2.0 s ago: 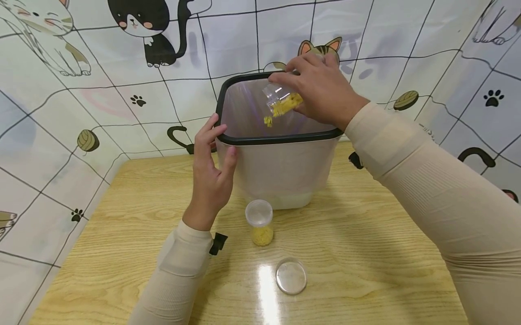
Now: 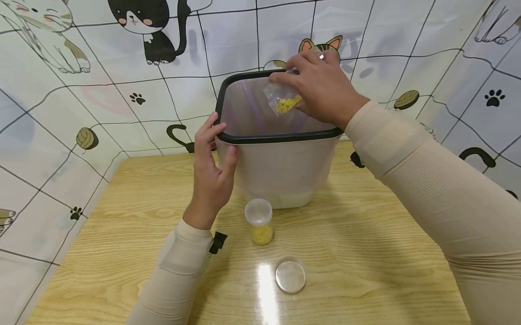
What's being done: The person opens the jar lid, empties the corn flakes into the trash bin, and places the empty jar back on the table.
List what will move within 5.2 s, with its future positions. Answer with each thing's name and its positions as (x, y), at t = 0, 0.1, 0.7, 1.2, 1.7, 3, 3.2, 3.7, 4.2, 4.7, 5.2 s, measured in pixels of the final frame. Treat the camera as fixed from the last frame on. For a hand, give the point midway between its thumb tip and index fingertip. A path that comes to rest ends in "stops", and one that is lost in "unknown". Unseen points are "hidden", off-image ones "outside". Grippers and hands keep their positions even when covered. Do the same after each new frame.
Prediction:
wide clear plastic jar: (287, 92) (287, 92) (287, 92) (287, 92) (286, 92) (286, 93) (287, 93) (286, 92) (286, 95) (291, 85) (313, 77)
right hand: (289, 92) (290, 91) (289, 92) (289, 90) (289, 91) (289, 90) (289, 89) (288, 87) (285, 84) (294, 78) (325, 69)

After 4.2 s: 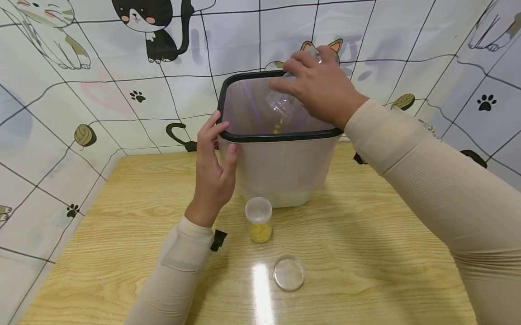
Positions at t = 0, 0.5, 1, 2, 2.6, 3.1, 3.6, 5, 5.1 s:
wide clear plastic jar: (287, 96) (293, 86) (314, 79) (309, 89) (311, 88) (316, 85) (328, 81) (373, 142) (369, 158)
right hand: (287, 85) (296, 80) (327, 71) (326, 62) (334, 65) (339, 64) (342, 73) (371, 143) (364, 157)

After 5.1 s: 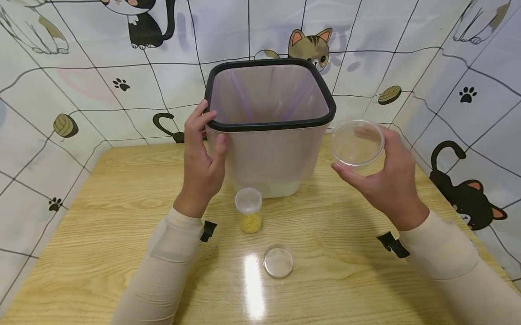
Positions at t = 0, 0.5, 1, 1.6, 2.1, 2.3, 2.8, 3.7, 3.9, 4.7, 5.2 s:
wide clear plastic jar: (357, 148) (323, 183) (317, 191) (314, 199) (312, 203) (311, 205) (312, 203) (326, 210) (331, 208) stops
left hand: (222, 123) (222, 123) (222, 124) (222, 124) (224, 124) (224, 123) (224, 121) (281, 196) (277, 200) (264, 207) (271, 199)
right hand: (353, 147) (317, 187) (307, 195) (305, 201) (304, 208) (303, 210) (304, 208) (312, 195) (313, 194) (318, 190) (312, 208)

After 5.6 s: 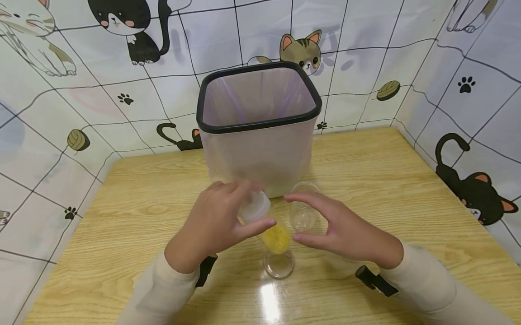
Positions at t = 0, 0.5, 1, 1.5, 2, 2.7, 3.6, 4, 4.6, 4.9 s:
slim clear jar of corn flakes: (269, 230) (279, 252) (287, 253) (288, 250) (288, 246) (290, 232) stops
small translucent white lid: (255, 207) (263, 225) (269, 233) (267, 236) (268, 230) (270, 217) (269, 222) stops
left hand: (269, 209) (280, 224) (288, 234) (283, 230) (280, 223) (283, 213) stops
right hand: (292, 218) (288, 236) (280, 255) (281, 258) (278, 249) (282, 233) stops

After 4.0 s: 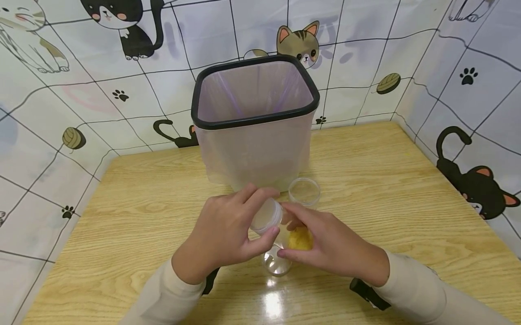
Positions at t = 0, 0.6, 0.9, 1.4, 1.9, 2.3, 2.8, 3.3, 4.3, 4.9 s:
left hand: (279, 210) (279, 211) (278, 212) (278, 216) (277, 213) (276, 213) (276, 210) (275, 211) stops

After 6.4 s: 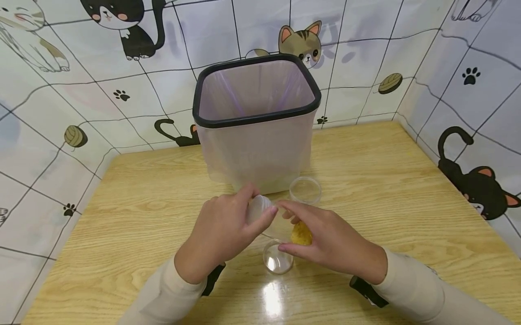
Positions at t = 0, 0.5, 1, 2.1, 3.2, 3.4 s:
small translucent white lid: (260, 209) (246, 192) (211, 164) (194, 162) (222, 197) (226, 202)
left hand: (267, 206) (257, 185) (213, 159) (199, 166) (225, 206) (228, 209)

